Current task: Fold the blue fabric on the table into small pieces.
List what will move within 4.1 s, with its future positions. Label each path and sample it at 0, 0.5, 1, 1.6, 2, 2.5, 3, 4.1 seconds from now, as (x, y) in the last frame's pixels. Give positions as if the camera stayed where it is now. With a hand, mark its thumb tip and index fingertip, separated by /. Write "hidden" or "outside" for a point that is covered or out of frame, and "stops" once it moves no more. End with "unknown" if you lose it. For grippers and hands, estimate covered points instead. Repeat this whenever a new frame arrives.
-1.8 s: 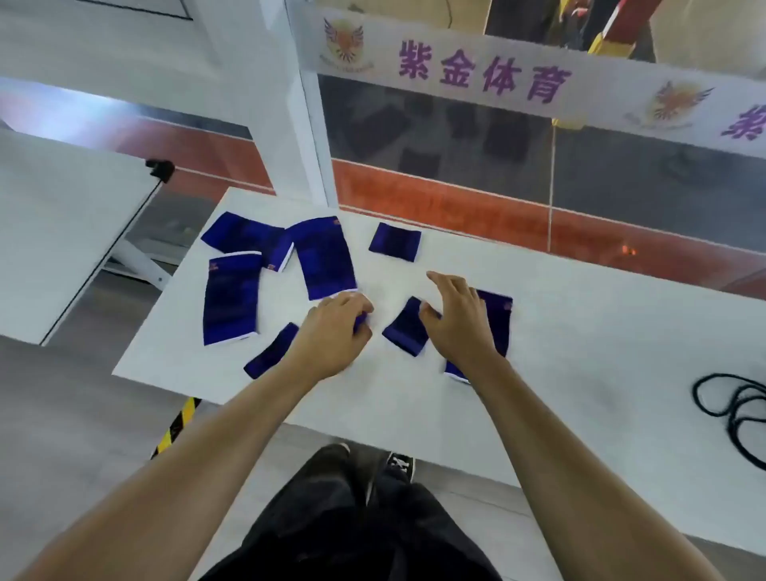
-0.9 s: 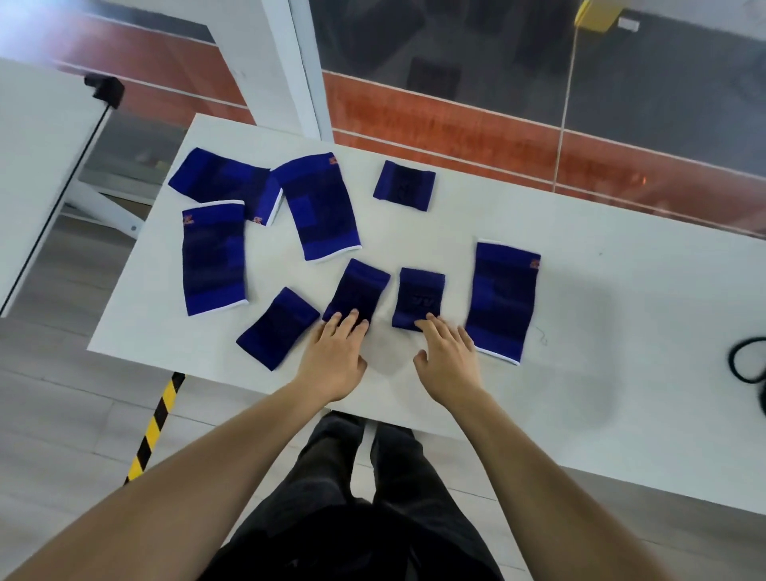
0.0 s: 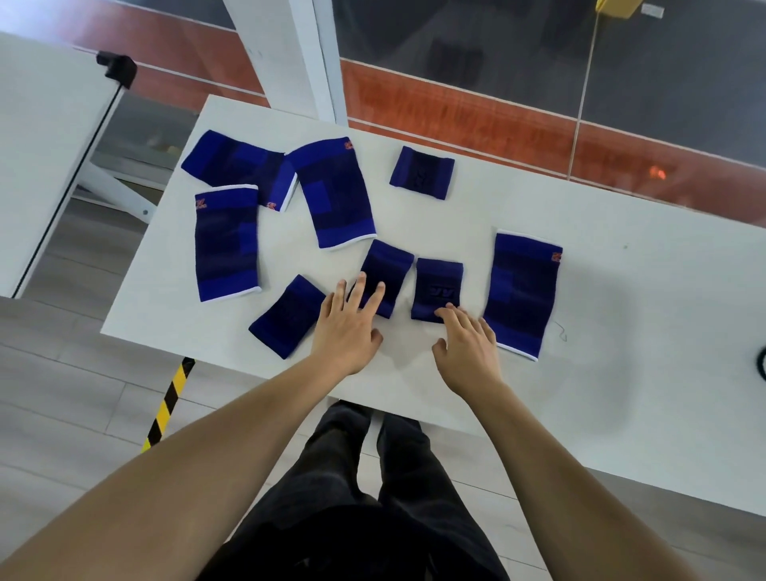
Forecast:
small dark blue wristband: (437, 290) (438, 288) (460, 257) (476, 265) (476, 265) (476, 265) (472, 283) (464, 280)
small dark blue wristband: (423, 172) (423, 172) (423, 172) (431, 190) (425, 207) (458, 272) (464, 274) (464, 276)
small dark blue fabric band: (384, 277) (383, 271) (403, 270) stops
left hand: (374, 326)/(377, 281) (372, 311)/(371, 291) (433, 225)/(433, 192) (441, 228)/(437, 195) (413, 229)/(416, 228) (434, 301)/(440, 293) (436, 297)/(445, 280) (429, 304)/(444, 270)
right hand: (443, 337)/(441, 307) (443, 320)/(440, 301) (458, 302)/(460, 274) (466, 302)/(471, 274) (466, 306)/(469, 282) (486, 295)/(476, 294) (483, 298)/(488, 291) (464, 319)/(475, 290)

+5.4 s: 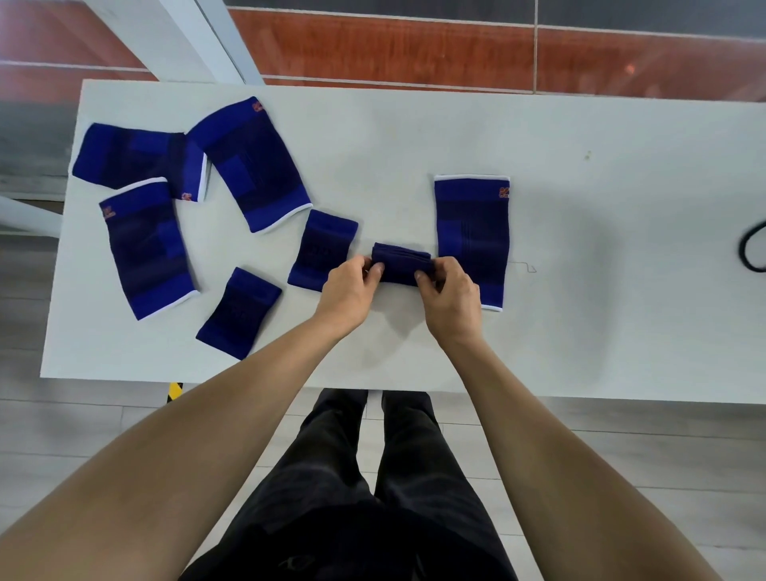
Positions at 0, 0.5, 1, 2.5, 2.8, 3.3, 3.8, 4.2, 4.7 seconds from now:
small dark blue wristband: (401, 265) (400, 262) (393, 249) (459, 203) stops
small dark blue wristband: (401, 265) (400, 262) (393, 250) (459, 203) stops
small dark blue fabric band: (322, 250) (322, 250) (322, 250) (328, 238) (343, 245) (349, 247) stops
small dark blue fabric band: (238, 313) (238, 313) (238, 313) (238, 313) (238, 313) (244, 300) (294, 300) (289, 292) (324, 268)
left hand: (379, 262)/(374, 269) (385, 258)/(372, 249) (372, 265)/(385, 241) (324, 277)/(326, 249) (347, 292)/(348, 258) (260, 323)/(248, 304) (275, 319)/(260, 304) (281, 311)/(279, 295) (294, 271)/(314, 255)
right hand: (419, 270)/(428, 270) (423, 264)/(422, 250) (418, 249)/(410, 233) (441, 231)/(440, 195) (379, 290)/(364, 261) (385, 286)/(375, 260) (335, 314)/(334, 306) (315, 310)/(318, 301) (357, 277)/(363, 242)

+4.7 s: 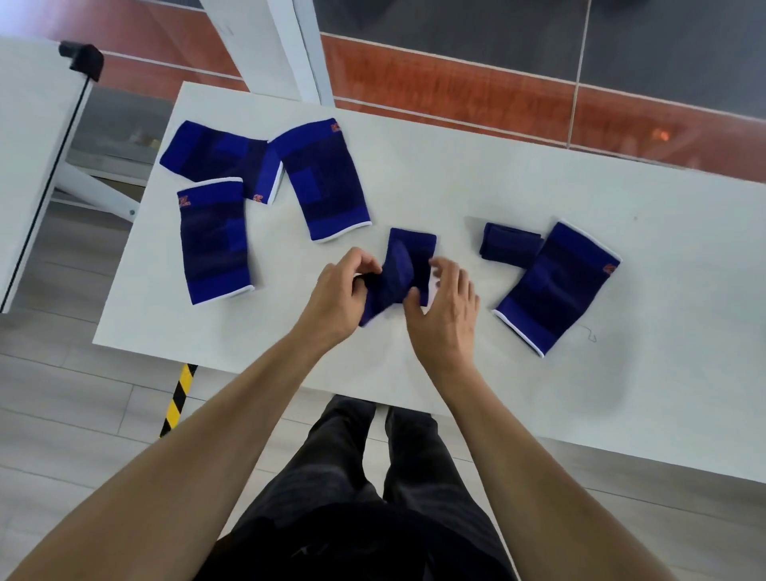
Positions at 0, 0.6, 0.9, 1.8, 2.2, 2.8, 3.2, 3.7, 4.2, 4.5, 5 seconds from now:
small dark blue fabric band: (416, 258) (416, 258) (416, 258) (410, 266) (406, 267) (409, 266) (409, 276) (412, 272) (412, 272) (414, 271) (442, 242)
small dark blue fabric band: (385, 283) (414, 272) (412, 260) (410, 266) (406, 266) (409, 266) (409, 276) (412, 272) (412, 272) (414, 271) (442, 242)
left hand: (356, 281)/(377, 269) (392, 274)/(380, 241) (388, 259)/(390, 231) (385, 274)/(379, 252) (383, 309)/(383, 282) (380, 310)/(390, 280) (384, 302)/(387, 285) (390, 285)/(386, 281) (399, 267)/(388, 252) (395, 279)/(409, 254) (418, 245)/(439, 220)
right hand: (413, 296)/(424, 265) (435, 270)/(436, 271) (433, 264)/(434, 267) (429, 268)/(439, 266) (410, 304)/(427, 283) (409, 314)/(420, 278) (426, 320)/(420, 291) (429, 287)/(431, 301) (432, 269)/(433, 293) (435, 268)/(451, 278) (469, 279)/(464, 247)

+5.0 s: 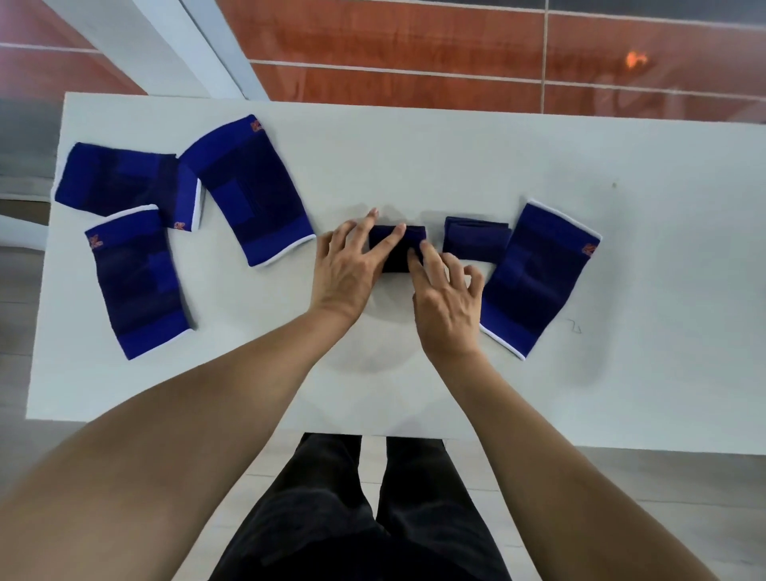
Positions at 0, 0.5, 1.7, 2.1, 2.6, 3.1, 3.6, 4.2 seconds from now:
small dark blue fabric band: (397, 248) (409, 229) stops
small dark blue fabric band: (397, 248) (409, 229) stops
blue sleeve with white trim: (537, 278) (537, 278) (442, 343) (380, 338) (363, 308) (357, 287) stops
blue sleeve with white trim: (250, 190) (250, 190) (250, 190) (250, 190) (247, 200) (235, 301) (231, 321) (246, 330)
left hand: (373, 252)/(392, 221) (388, 232)/(406, 204) (385, 362)/(377, 329) (327, 325)/(323, 287) (268, 304)/(261, 259) (230, 396)/(235, 351) (240, 425)/(251, 395) (221, 403)/(203, 379)
right hand: (434, 285)/(424, 250) (437, 273)/(434, 230) (449, 361)/(445, 349) (404, 377)/(389, 339) (371, 355)/(369, 312) (340, 342)/(342, 298) (277, 382)/(290, 373) (282, 391)/(273, 358)

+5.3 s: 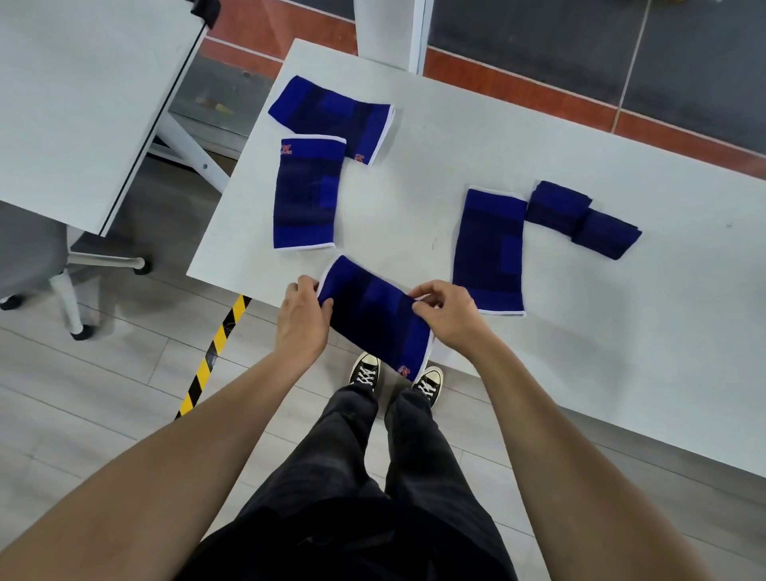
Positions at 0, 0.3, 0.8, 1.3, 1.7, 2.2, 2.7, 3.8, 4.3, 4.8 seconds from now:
blue sleeve with white trim: (490, 252) (490, 252) (490, 252) (490, 252) (490, 252) (474, 257) (453, 271) (462, 273) (465, 264) (470, 215)
blue sleeve with white trim: (375, 316) (399, 307) (490, 250) (495, 250) (495, 248) (478, 256) (456, 267) (464, 272) (467, 263) (471, 214)
left hand: (327, 298)/(314, 287) (349, 274)/(353, 261) (453, 190)/(470, 178) (470, 191)/(473, 183) (468, 232)/(473, 228) (441, 288)/(446, 272) (409, 288)/(423, 293) (443, 265)/(435, 251) (450, 270)/(457, 235) (429, 201)/(430, 163)
right hand: (416, 306)/(414, 300) (455, 307)/(448, 301) (523, 288)/(524, 282) (529, 285)/(534, 281) (527, 288)/(522, 263) (491, 307)/(493, 279) (475, 324)/(477, 298) (494, 267)/(491, 287) (480, 277)/(491, 252) (492, 235)/(497, 201)

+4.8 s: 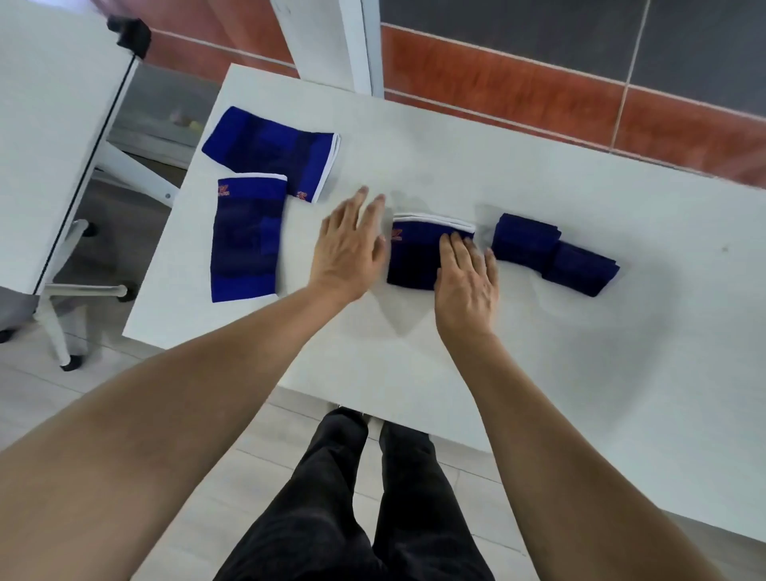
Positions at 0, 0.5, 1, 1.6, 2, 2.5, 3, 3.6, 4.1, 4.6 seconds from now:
blue sleeve with white trim: (427, 252) (442, 234) (448, 237) stops
blue sleeve with white trim: (427, 252) (443, 234) stops
blue sleeve with white trim: (270, 151) (324, 179) (344, 238) (354, 245) (362, 259) (377, 262) stops
blue sleeve with white trim: (247, 237) (247, 237) (247, 237) (232, 291) (234, 289) (228, 274) (203, 307) (206, 319) (247, 334) (299, 282)
left hand: (377, 242)/(376, 199) (345, 280)/(328, 237) (316, 321)/(315, 288) (254, 327)/(242, 312) (266, 336)/(261, 317) (265, 317)/(266, 312) (187, 345)/(182, 333) (209, 377)/(215, 372) (209, 309)/(203, 274) (247, 221)/(253, 212)
right hand: (450, 275)/(455, 237) (447, 253)/(470, 218) (358, 316)/(355, 273) (359, 324)/(361, 282) (364, 340)/(367, 298) (369, 347)/(374, 310) (290, 334)/(300, 344) (263, 355)/(274, 339) (307, 351)/(307, 342) (362, 317)/(366, 314)

